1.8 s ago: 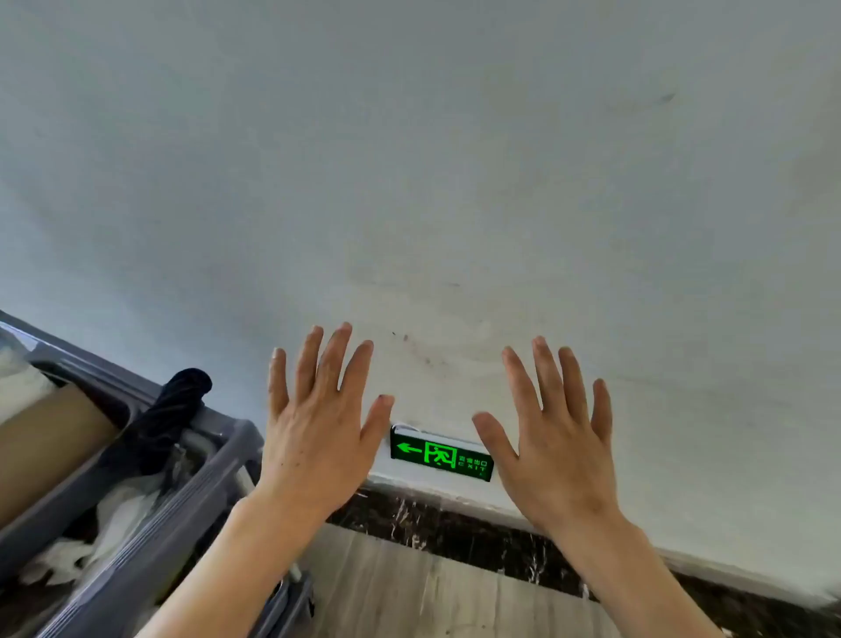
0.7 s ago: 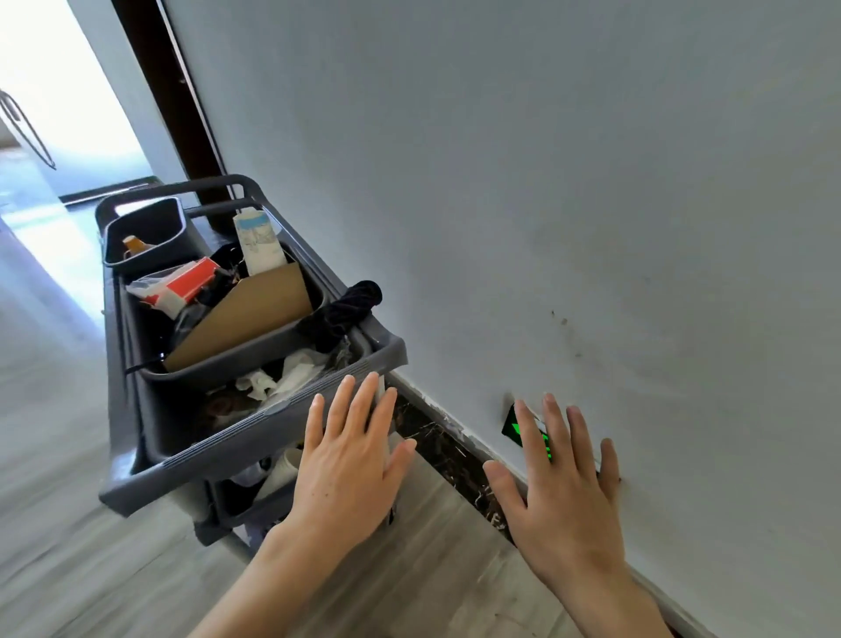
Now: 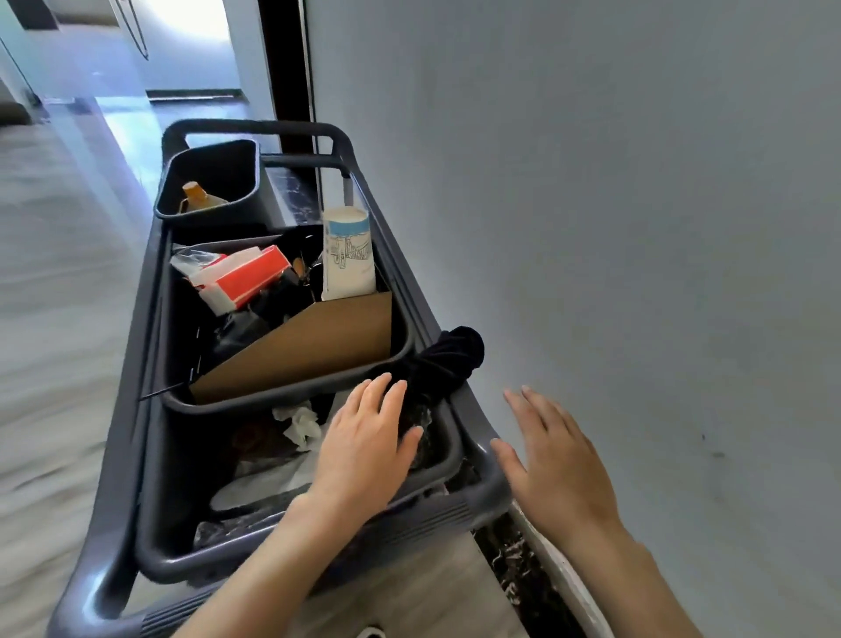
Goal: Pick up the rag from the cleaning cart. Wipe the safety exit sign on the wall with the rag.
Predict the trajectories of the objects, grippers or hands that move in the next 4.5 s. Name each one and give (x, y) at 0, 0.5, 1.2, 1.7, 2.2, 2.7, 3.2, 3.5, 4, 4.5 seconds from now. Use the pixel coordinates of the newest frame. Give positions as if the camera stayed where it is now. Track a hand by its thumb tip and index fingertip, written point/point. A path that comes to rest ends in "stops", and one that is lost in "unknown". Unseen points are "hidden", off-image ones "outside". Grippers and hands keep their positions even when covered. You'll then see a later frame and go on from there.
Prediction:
black cloth rag: (440, 364) (443, 357) (462, 379) (712, 503) outside outside (650, 627) (647, 618) (646, 571) (581, 508)
left hand: (417, 417)/(399, 367) (429, 372)/(413, 336) (443, 381)/(447, 370) (690, 471)/(699, 456) outside (719, 614)/outside (643, 569)/(650, 587) (679, 532)/(698, 513) (706, 520)/(742, 519) (703, 520)/(741, 523)
right hand: (494, 435)/(507, 383) (456, 373)/(456, 319) (485, 372)/(482, 363) (792, 523)/(796, 501) outside outside (652, 624)/(677, 625) (642, 614)/(675, 620) (634, 579)/(657, 564) (570, 522)/(589, 507)

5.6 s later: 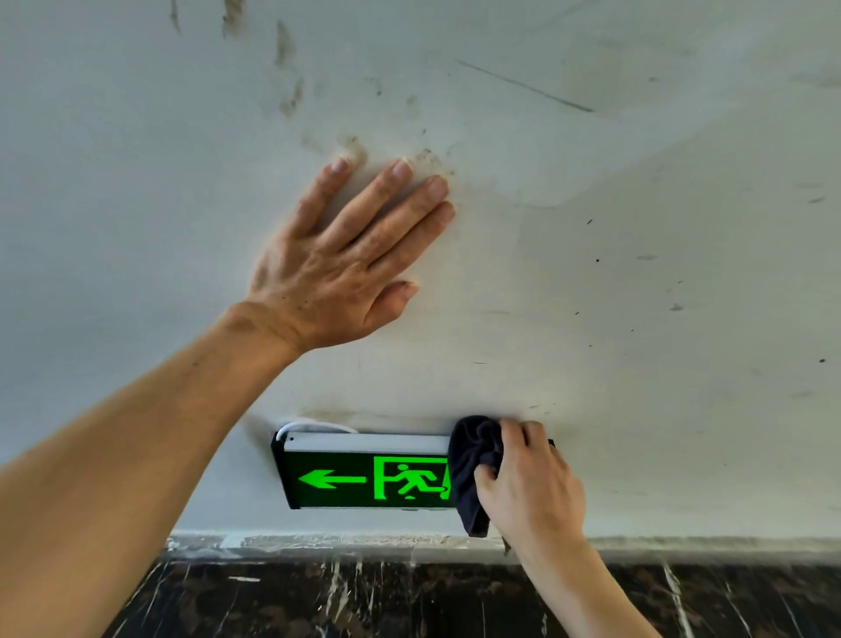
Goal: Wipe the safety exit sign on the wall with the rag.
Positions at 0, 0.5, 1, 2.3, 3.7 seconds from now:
black cloth rag: (473, 467) (508, 513) (598, 481) (513, 541) (381, 535)
right hand: (482, 455)/(498, 422) (524, 512)/(534, 500) (594, 487)/(626, 454) (520, 525)/(525, 507) (386, 525)/(394, 501)

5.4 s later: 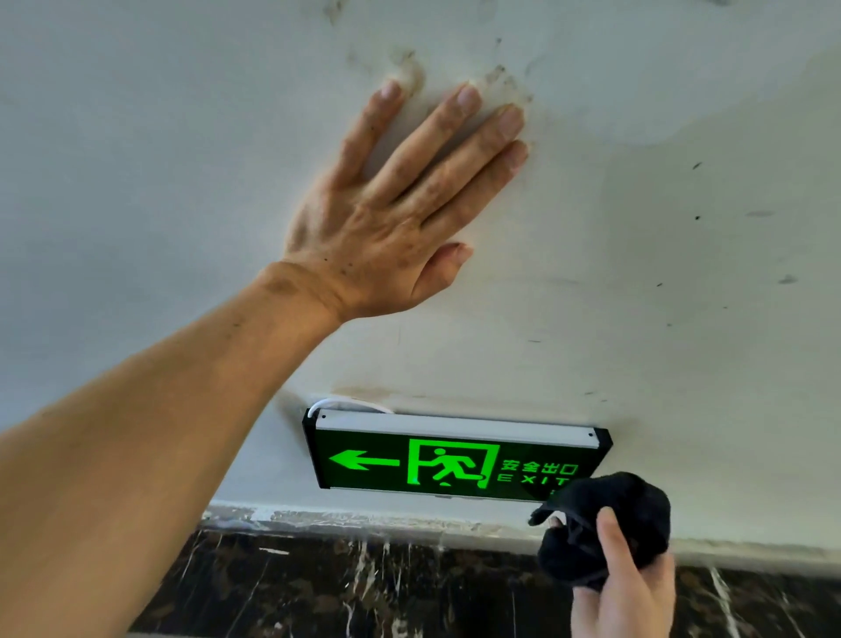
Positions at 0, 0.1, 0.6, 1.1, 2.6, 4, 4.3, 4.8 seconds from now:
black cloth rag: (605, 526) (616, 512) (502, 476) (374, 461) (441, 497) (598, 540) (608, 553) (570, 564)
left hand: (456, 216)/(498, 116) (454, 217)/(498, 115) (458, 219)/(502, 117) (458, 220)/(500, 120) (455, 217)/(499, 115) (456, 223)/(501, 121) (468, 257)/(501, 121) (511, 530)/(531, 486)
right hand: (597, 509)/(629, 494) (596, 492)/(631, 484) (475, 465)/(505, 455) (333, 460)/(364, 445) (423, 485)/(451, 472) (594, 515)/(627, 511) (599, 525)/(633, 510) (580, 538)/(569, 499)

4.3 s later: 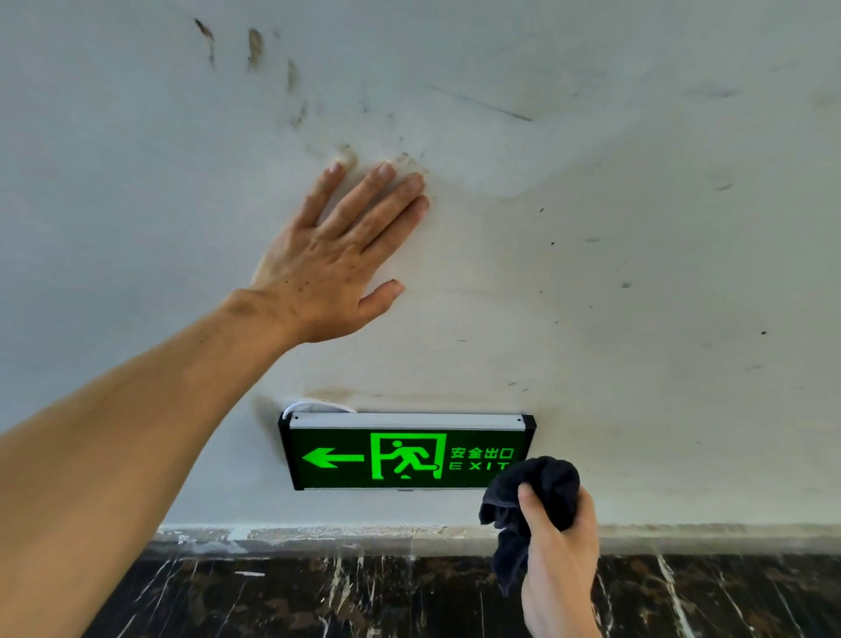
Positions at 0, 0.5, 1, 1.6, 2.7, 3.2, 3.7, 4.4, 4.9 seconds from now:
black cloth rag: (528, 506) (481, 495) (397, 527) (239, 457) (277, 479) (333, 536) (338, 561) (428, 549) (438, 478)
left hand: (398, 275)/(411, 183) (435, 469)/(455, 443) (388, 510)/(398, 477) (249, 445)/(214, 431) (283, 500)/(277, 474) (315, 561)/(316, 532) (337, 564)/(335, 555) (415, 544)/(429, 503) (389, 494)/(408, 450)
right hand: (521, 486)/(545, 470) (486, 473)/(482, 450) (422, 430)/(434, 405) (402, 297)/(404, 239) (400, 296)/(405, 237) (401, 297)/(404, 238) (395, 311)/(405, 239) (443, 524)/(431, 474) (503, 431)/(503, 419)

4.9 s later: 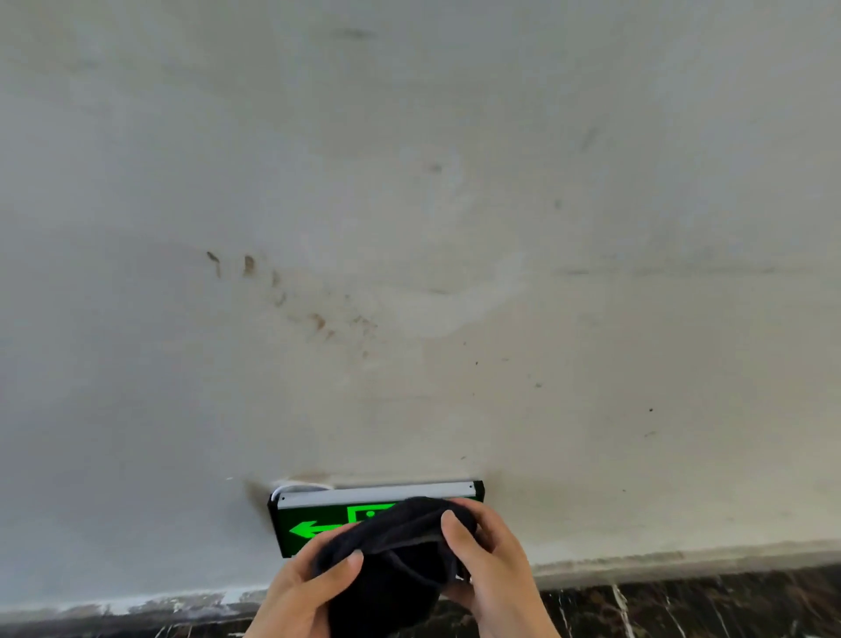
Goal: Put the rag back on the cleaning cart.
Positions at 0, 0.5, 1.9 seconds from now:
black cloth rag: (390, 563) (406, 389) hidden
left hand: (355, 579)/(370, 538) (315, 403)/(348, 368) unknown
right hand: (437, 523)/(436, 515) (541, 263)/(504, 298) unknown

